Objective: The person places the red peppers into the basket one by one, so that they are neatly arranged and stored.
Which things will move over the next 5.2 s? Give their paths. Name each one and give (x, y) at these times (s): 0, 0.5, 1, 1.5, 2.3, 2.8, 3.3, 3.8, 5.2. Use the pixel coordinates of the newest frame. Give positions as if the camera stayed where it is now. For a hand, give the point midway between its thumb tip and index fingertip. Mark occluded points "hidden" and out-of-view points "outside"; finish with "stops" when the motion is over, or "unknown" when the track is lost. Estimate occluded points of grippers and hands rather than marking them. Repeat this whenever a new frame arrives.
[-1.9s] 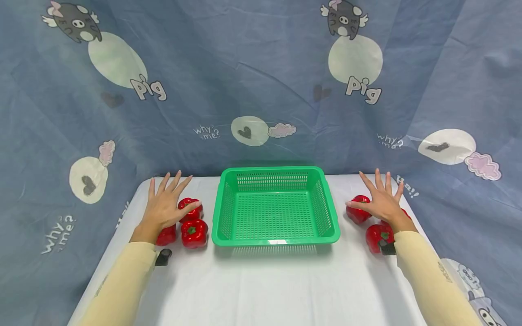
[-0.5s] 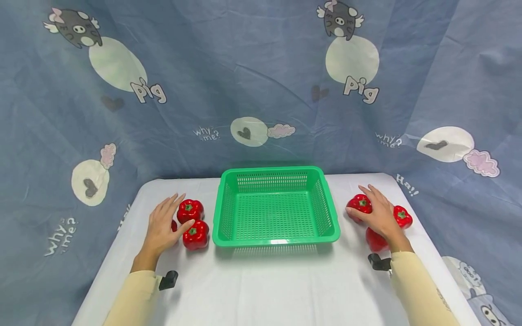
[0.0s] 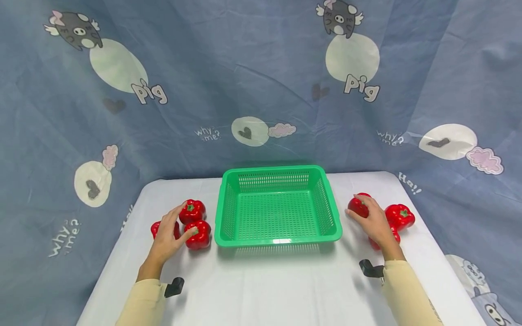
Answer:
red bell pepper: (197, 235) (197, 235) (197, 235) (197, 235) (199, 234) (195, 231) (191, 221) (198, 202) (243, 178)
left hand: (185, 216) (188, 222) (193, 228) (194, 232) (193, 233) (190, 228) (184, 216) (191, 199) (238, 175)
right hand: (343, 202) (337, 206) (333, 208) (329, 210) stops

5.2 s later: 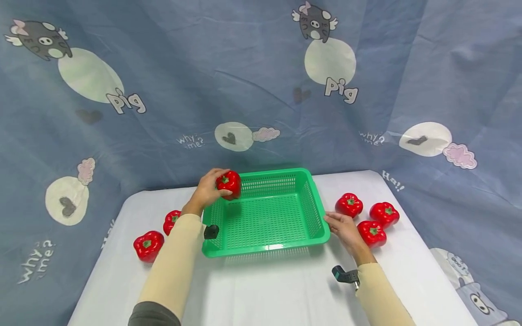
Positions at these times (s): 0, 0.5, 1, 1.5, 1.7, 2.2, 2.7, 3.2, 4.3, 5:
red bell pepper: (228, 185) (234, 192) (234, 196) stops
left hand: (223, 181) (229, 188) (229, 192) (228, 193) (226, 193) (226, 193) (222, 192) (201, 194) (145, 220) (149, 234)

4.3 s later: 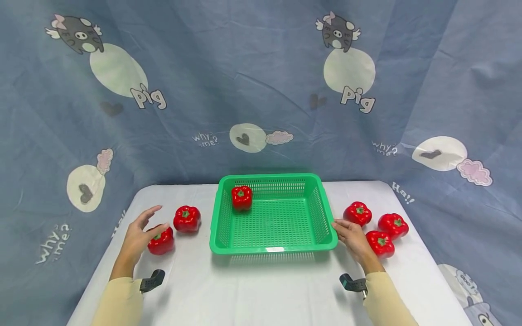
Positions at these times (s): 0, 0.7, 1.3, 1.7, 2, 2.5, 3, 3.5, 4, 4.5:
red bell pepper: (161, 241) (161, 241) (160, 239) (159, 239) (160, 239) (160, 233) (164, 223) (180, 206) (203, 191) (223, 188)
left hand: (158, 213) (159, 227) (159, 232) (156, 233) (156, 233) (158, 227) (159, 217) (174, 201) (198, 187) (220, 184)

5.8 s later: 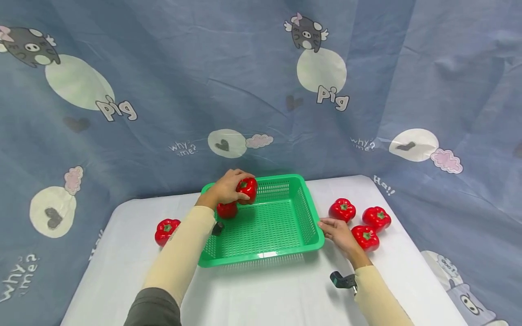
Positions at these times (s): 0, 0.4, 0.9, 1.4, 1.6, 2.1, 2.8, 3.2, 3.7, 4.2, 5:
red bell pepper: (245, 190) (248, 193) (247, 197) (248, 200) stops
left hand: (245, 187) (247, 192) (246, 195) (247, 199) (247, 200) (245, 201) (225, 195) (206, 201) (176, 211) (170, 224) (170, 227)

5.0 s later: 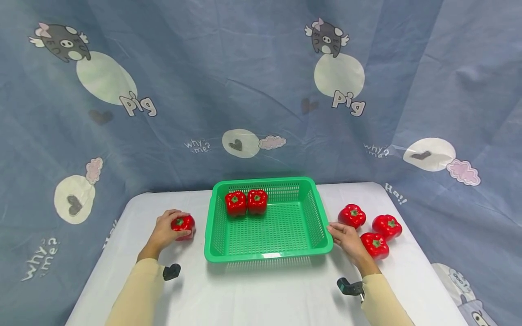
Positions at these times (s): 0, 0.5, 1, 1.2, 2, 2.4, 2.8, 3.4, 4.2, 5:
red bell pepper: (183, 227) (183, 226) (183, 226) (182, 221) (186, 202) (193, 193) (207, 185) (237, 180) (269, 180) (283, 191)
left hand: (182, 222) (183, 222) (182, 220) (181, 216) (182, 197) (191, 187) (205, 180) (236, 176) (267, 177) (281, 189)

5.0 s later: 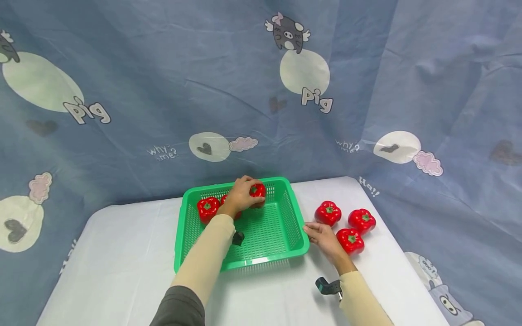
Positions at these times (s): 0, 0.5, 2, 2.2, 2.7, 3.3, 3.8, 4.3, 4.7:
left hand: (255, 191) (257, 195) (256, 197) (254, 194) (242, 198) (214, 198) (184, 200) (172, 211) (167, 220)

